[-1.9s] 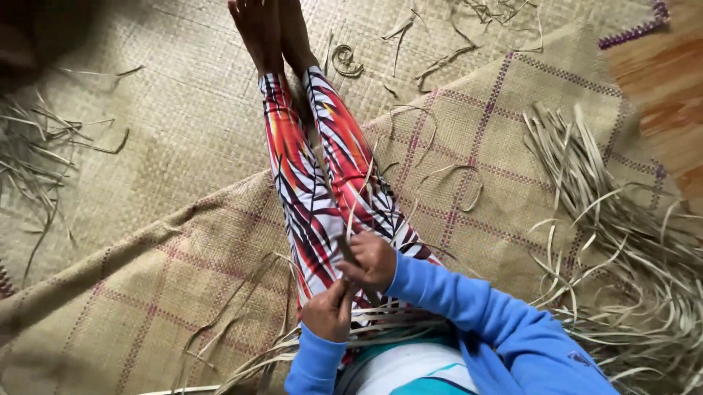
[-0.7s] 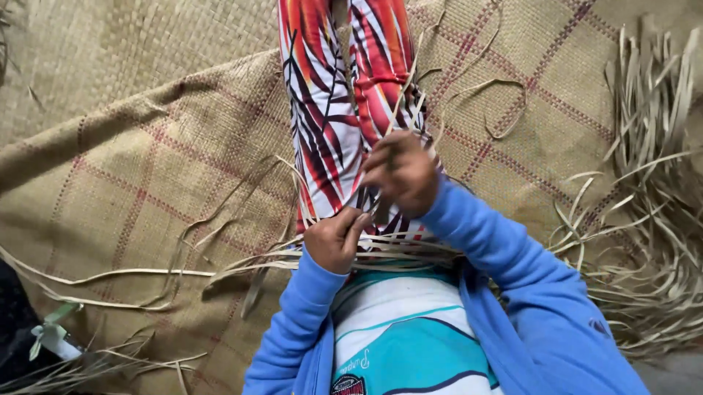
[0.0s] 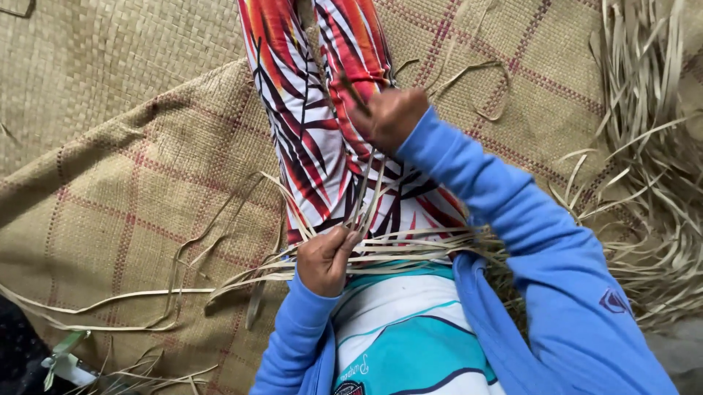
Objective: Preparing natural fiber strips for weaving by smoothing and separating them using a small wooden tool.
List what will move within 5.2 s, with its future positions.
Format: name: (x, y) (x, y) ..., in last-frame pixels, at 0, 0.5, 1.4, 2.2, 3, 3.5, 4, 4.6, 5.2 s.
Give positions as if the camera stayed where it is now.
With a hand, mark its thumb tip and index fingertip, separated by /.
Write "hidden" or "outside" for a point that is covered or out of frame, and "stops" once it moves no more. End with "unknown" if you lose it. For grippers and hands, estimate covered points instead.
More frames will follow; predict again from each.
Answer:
flat wooden stick tool: (360, 104) (427, 60) hidden (373, 120) (342, 205) (468, 51) (347, 225) (390, 125) (385, 129)
long pale fiber strips: (365, 187) (381, 177) (386, 174) (351, 163) (347, 167) (349, 172) (397, 186) (339, 203) (159, 138)
left hand: (358, 233)/(357, 246) (353, 239)/(355, 246) (335, 243)/(341, 248) (344, 235)/(348, 246) (340, 237)/(342, 237) (329, 262)/(333, 270) (337, 240)/(332, 247) (286, 252)/(286, 256) (342, 174)/(342, 159)
right hand: (344, 112)/(382, 120) (419, 36)/(426, 66) unknown

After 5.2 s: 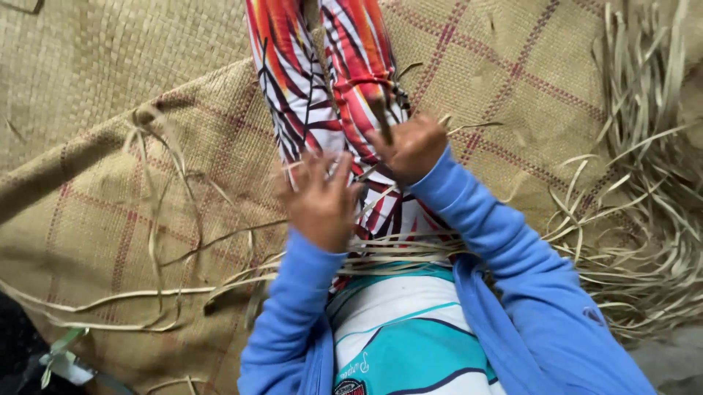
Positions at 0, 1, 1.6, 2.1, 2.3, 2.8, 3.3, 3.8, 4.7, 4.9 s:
flat wooden stick tool: (386, 132) (402, 150) (422, 97) (399, 142) (343, 183) (454, 34) (353, 177) (332, 183) (424, 92) (439, 148)
long pale fiber strips: (165, 137) (199, 143) stops
long pale fiber strips: (368, 173) (379, 172) (383, 170) (372, 176) (356, 208) (401, 157) (355, 208) (351, 217) (332, 157) (319, 173)
left hand: (343, 176)/(343, 161) (372, 183)/(370, 178) (356, 201)/(354, 203) (359, 207)/(357, 211) (358, 210)/(353, 221) (356, 231)/(354, 236) (353, 223)/(350, 228) (354, 223)/(354, 217) (319, 193)/(321, 201) (315, 201)/(315, 201)
right hand: (371, 133)/(397, 148) (383, 148)/(396, 156) (414, 93)/(437, 117) (394, 114)/(407, 140) (330, 191)/(356, 195) (447, 28)/(467, 62) (339, 171)/(337, 168) (331, 194)/(354, 199) (429, 86)/(433, 94) (431, 132)/(440, 120)

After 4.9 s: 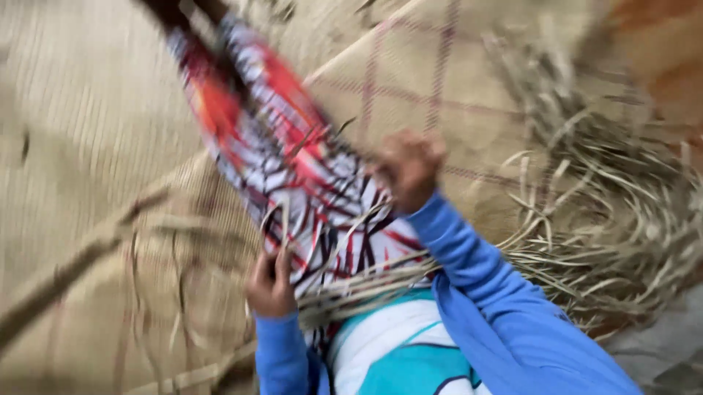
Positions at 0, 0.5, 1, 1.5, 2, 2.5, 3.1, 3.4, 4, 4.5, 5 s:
flat wooden stick tool: (384, 176) (338, 225) (319, 253) (387, 191) (330, 245) (404, 174) (332, 266) (318, 253) (378, 191) (327, 264) (333, 239)
long pale fiber strips: (286, 225) (290, 237) (312, 242) (316, 250) (322, 242) (313, 248) (293, 243) (298, 243) (308, 255) (326, 258) (314, 277)
left hand: (287, 251)/(288, 252) (300, 253)/(305, 257) (312, 273)/(315, 279) (286, 286)/(287, 291) (318, 271)/(319, 279) (276, 285)/(282, 292) (299, 273)/(305, 279) (301, 277)/(308, 284) (282, 294)/(285, 300) (312, 283)/(317, 290) (312, 302)/(311, 305)
right hand: (373, 164)/(377, 153) (348, 232)/(349, 222) (328, 251)/(341, 266) (384, 177)/(400, 209) (344, 246)/(353, 260) (394, 171)/(417, 200) (343, 272)/(351, 286) (327, 258)/(344, 276) (378, 182)/(396, 210) (338, 274)/(353, 286) (336, 233)/(356, 255)

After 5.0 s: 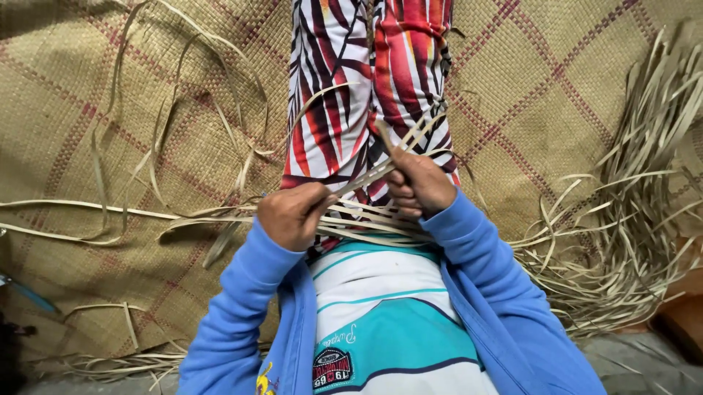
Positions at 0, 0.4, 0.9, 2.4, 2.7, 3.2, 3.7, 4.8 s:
flat wooden stick tool: (390, 148) (420, 126) (385, 142) (389, 152) (385, 143) (546, 48) (400, 180) (516, 43)
long pale fiber strips: (368, 178) (329, 151) (216, 149) stops
long pale fiber strips: hidden hidden (416, 138) (370, 173) (356, 140) (363, 176) (377, 185) (423, 167)
left hand: (332, 198)/(327, 201) (245, 166)/(244, 165) (379, 168)/(376, 165) (380, 182)/(377, 188) (383, 186)/(378, 196) (370, 208)/(369, 211) (392, 206)/(388, 212) (384, 213)/(383, 215)
right hand: (398, 144)/(404, 178) (428, 124)/(423, 156) (390, 151)/(389, 175) (366, 152)/(389, 175) (374, 144)/(404, 164) (533, 30)/(532, 66) (383, 179)/(387, 191) (506, 26)/(513, 63)

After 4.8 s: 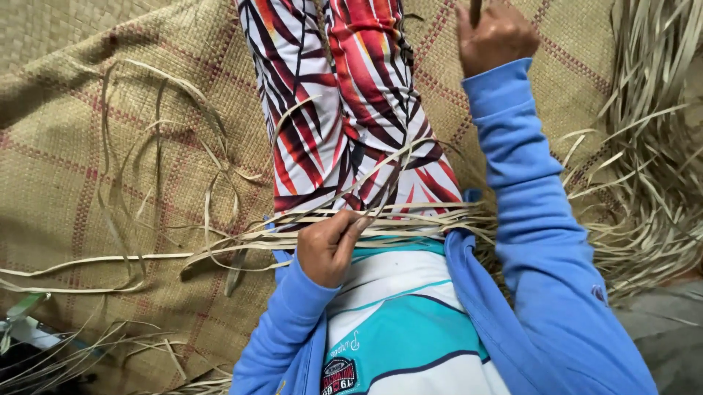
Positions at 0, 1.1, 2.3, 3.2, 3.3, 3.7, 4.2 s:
flat wooden stick tool: (475, 13) (465, 8) (478, 14) (367, 199) (382, 183) (348, 171) (363, 170)
long pale fiber strips: (401, 165) (406, 139) (409, 139) (338, 146) (340, 141) (349, 144) (352, 143)
left hand: (362, 221)/(363, 223) (360, 222)/(359, 225) (362, 214)/(362, 218) (325, 186)/(336, 190) (329, 187)/(339, 191) stops
right hand: outside/(478, 34) outside/(466, 13) outside/(477, 31) (376, 207)/(370, 200) (373, 203)/(372, 194) (357, 185)/(352, 190) (358, 191)/(351, 179)

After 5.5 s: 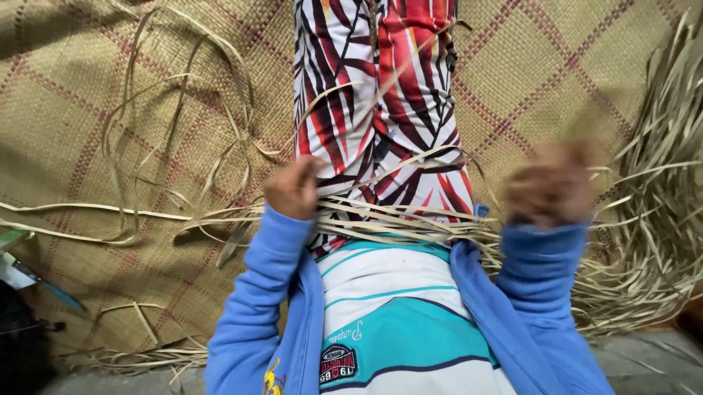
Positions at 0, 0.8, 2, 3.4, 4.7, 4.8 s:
flat wooden stick tool: (571, 148) (373, 170) (687, 127) (485, 74) (466, 106) (460, 111)
long pale fiber strips: (357, 126) (372, 166) (374, 150) (416, 161) (380, 154) (404, 161)
left hand: (321, 163)/(323, 168) (369, 185)/(369, 185) (308, 173)/(315, 171) (358, 230)/(357, 230) (297, 143)/(289, 121) (361, 143)/(343, 121)
right hand: (596, 133)/(573, 171) (378, 189)/(374, 191) (682, 112)/(676, 105) (474, 57)/(482, 100) (444, 92)/(458, 126) (441, 99)/(455, 133)

